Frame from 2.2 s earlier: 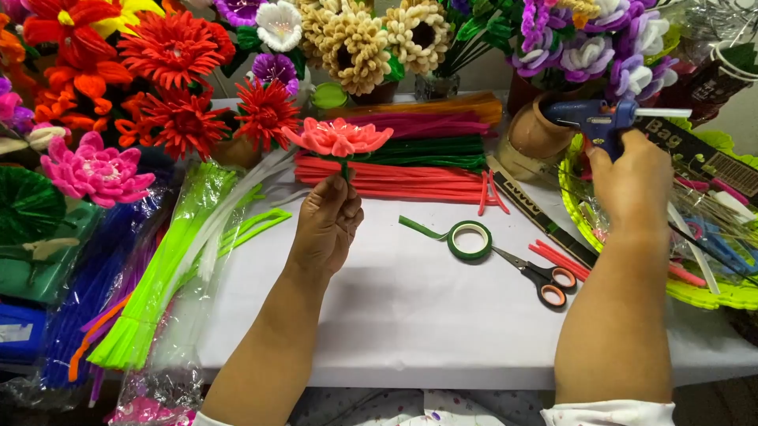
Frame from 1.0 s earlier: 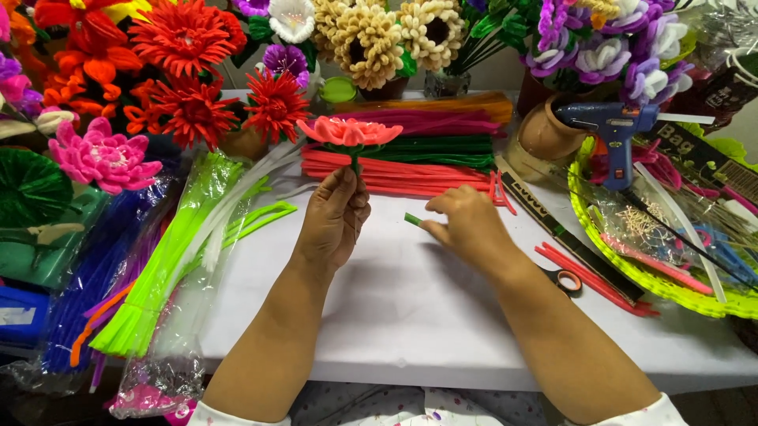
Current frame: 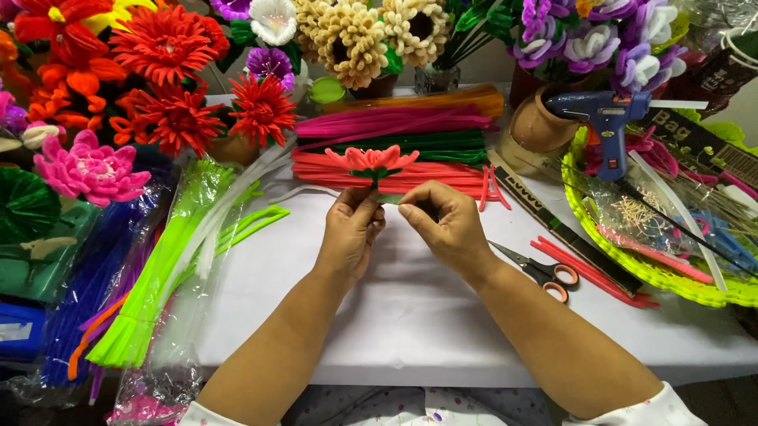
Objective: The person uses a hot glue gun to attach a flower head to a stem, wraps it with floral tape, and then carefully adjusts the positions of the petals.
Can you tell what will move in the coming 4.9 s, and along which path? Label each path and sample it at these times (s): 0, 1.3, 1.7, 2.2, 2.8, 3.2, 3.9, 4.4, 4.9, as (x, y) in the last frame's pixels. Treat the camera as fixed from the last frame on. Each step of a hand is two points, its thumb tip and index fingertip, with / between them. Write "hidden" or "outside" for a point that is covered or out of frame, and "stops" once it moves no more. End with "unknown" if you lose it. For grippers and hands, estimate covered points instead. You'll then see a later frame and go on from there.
coral pink pipe-cleaner flower: (373, 164) (387, 177) (387, 176) (387, 177) (396, 182) (407, 183) (423, 183) (391, 163) (400, 168)
green floral tape roll: (429, 211) hidden hidden (427, 222) (419, 227) stops
left hand: (381, 190)/(372, 188) (384, 192)/(384, 204) (383, 189)/(383, 206) (385, 192)/(385, 201) (391, 195)/(394, 203) (397, 212)/(403, 210) (415, 214)/(404, 202) (389, 198)/(380, 190) (390, 198)/(389, 187)
right hand: (398, 207)/(399, 203) (402, 201)/(389, 201) (403, 200)/(387, 198) (403, 204)/(391, 196) (396, 205)/(398, 195) (398, 199)/(401, 191) (410, 192)/(421, 176) (399, 208)/(410, 199) (391, 209)/(394, 187)

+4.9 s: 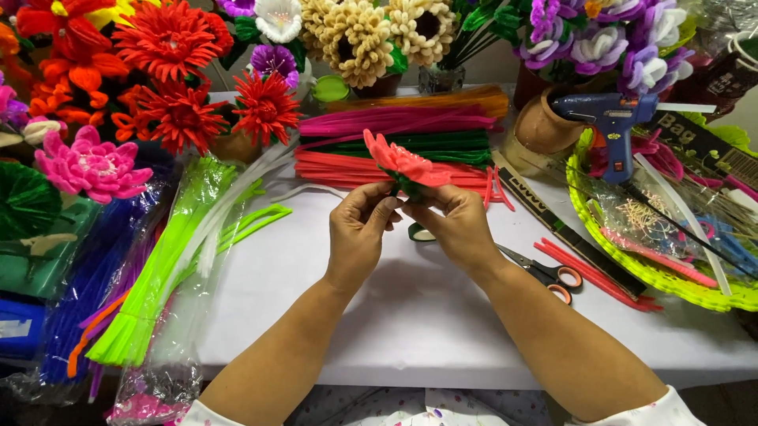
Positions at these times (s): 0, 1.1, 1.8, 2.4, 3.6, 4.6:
coral pink pipe-cleaner flower: (405, 168) (409, 178) (414, 183) (421, 183) (412, 177) (430, 181)
green floral tape roll: (424, 233) (427, 233) (425, 240) (426, 250) (424, 244) (426, 243)
left hand: (395, 198)/(393, 187) (403, 200)/(404, 205) (402, 202)/(403, 215) (409, 205)/(408, 212) (403, 202)/(411, 213) (408, 207)/(413, 214)
right hand: (395, 209)/(398, 188) (399, 198)/(412, 206) (405, 207)/(418, 210) (398, 198)/(395, 195) (387, 199)/(390, 209) (394, 199)/(406, 201)

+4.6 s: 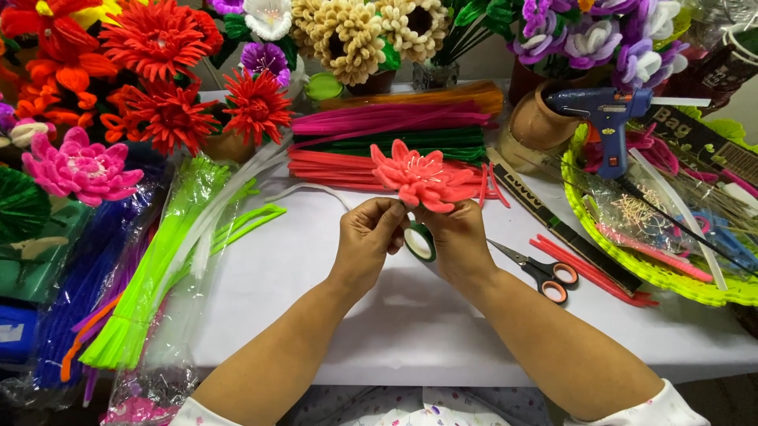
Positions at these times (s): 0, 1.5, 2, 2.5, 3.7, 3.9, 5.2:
right hand: (386, 197)/(398, 200) (392, 196)/(401, 198) (391, 204)/(396, 197) (384, 199)/(397, 207) (403, 207)/(409, 207) (393, 205)/(401, 205) (402, 206)/(402, 205)

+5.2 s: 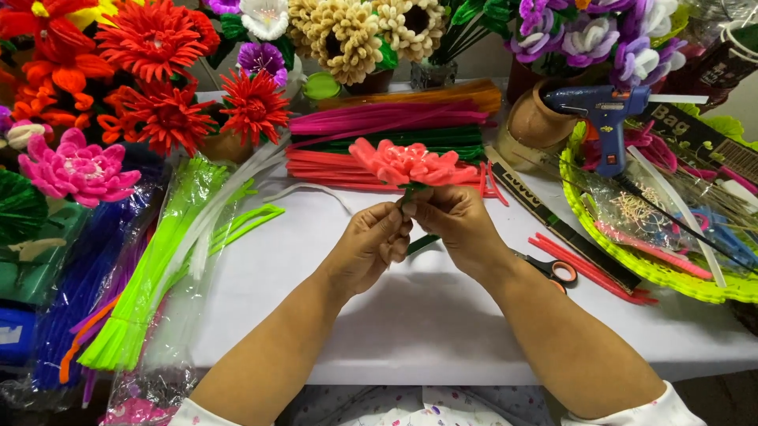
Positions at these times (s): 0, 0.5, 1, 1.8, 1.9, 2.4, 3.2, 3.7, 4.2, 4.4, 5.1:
coral pink pipe-cleaner flower: (412, 168) (396, 186) (380, 184) (378, 177) (389, 178) (384, 176) (380, 179) (373, 174) (374, 174) (370, 175) (368, 170)
green floral tape roll: (422, 244) (423, 255) (417, 252) (415, 248) (414, 251) (413, 252) (411, 257) (411, 252) (410, 254) (412, 255) (411, 248)
left hand: (399, 209)/(407, 217) (402, 209)/(400, 197) (409, 209)/(406, 204) (392, 196)/(397, 193) (393, 199)/(402, 197) (390, 202)/(392, 196) (393, 200)/(400, 193) (387, 201)/(388, 197) (390, 205)/(387, 197) (395, 205)/(392, 197) (388, 204)/(388, 191)
right hand: (400, 205)/(400, 204) (377, 217)/(378, 210) (391, 216)/(397, 222) (386, 218)/(388, 218) (388, 221)/(396, 225) (391, 223)/(395, 224) (391, 225)/(391, 228) (391, 223)/(393, 226) (388, 227)/(388, 231) (388, 224)/(392, 227) (393, 219)/(392, 221)

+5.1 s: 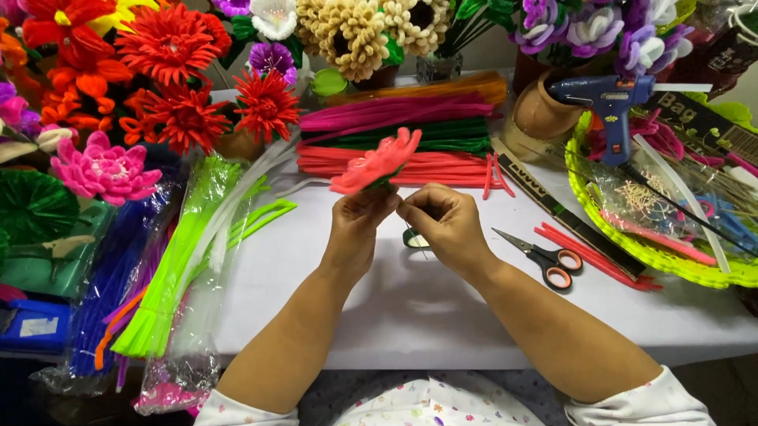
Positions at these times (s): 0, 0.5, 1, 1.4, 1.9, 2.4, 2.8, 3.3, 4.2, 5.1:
coral pink pipe-cleaner flower: (377, 166) (380, 158) (375, 163) (394, 162) (373, 163) (368, 131) (391, 113) (384, 138) (385, 123) (397, 127)
green floral tape roll: (418, 239) (416, 228) (421, 219) (421, 225) (424, 218) (419, 197) (431, 194) (426, 197) (437, 203) (429, 203)
left hand: (396, 198)/(395, 186) (399, 199)/(397, 187) (399, 204)/(395, 194) (395, 185)/(399, 197) (402, 200)/(396, 194) (399, 166)/(393, 169) (428, 149)/(423, 128) (404, 162)/(411, 151) (405, 161)/(406, 159) (414, 168)/(411, 160)
right hand: (401, 212)/(400, 214) (403, 206)/(402, 211) (401, 206)/(409, 218) (404, 208)/(400, 212) (404, 201)/(406, 206) (398, 167)/(408, 180) (416, 165)/(420, 167) (410, 184)/(416, 185) (410, 178)/(411, 187) (407, 183)/(411, 189)

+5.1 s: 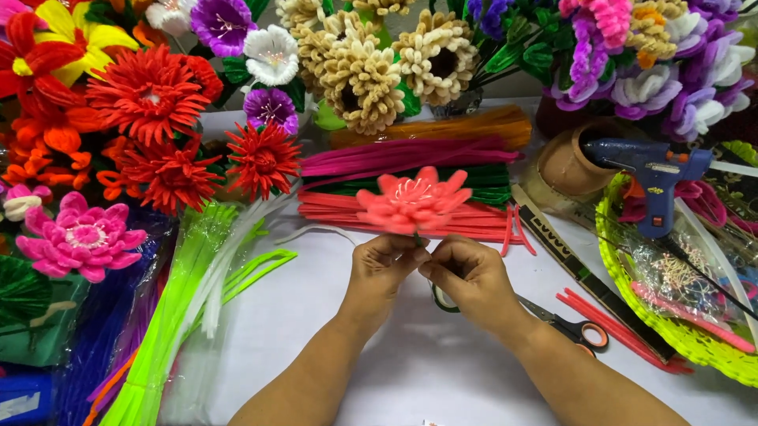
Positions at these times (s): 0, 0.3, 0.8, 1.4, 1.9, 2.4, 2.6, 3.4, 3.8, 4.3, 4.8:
coral pink pipe-cleaner flower: (413, 204) (410, 205) (408, 202) (393, 198) (401, 202) (407, 198) (404, 198) (395, 193) (394, 191) (393, 190) (396, 183)
green floral tape roll: (448, 296) (446, 295) (443, 292) (442, 294) (440, 295) (438, 295) (437, 297) (436, 297) (431, 305) (434, 302) (435, 299)
left hand: (432, 254)/(428, 245) (431, 249)/(434, 239) (431, 250)/(433, 238) (427, 250)/(418, 235) (428, 254)/(419, 241) (431, 256)/(424, 238) (426, 256)/(426, 236) (427, 249)/(425, 229) (425, 252)/(425, 229) (418, 247)/(422, 232) (418, 247)/(420, 232)

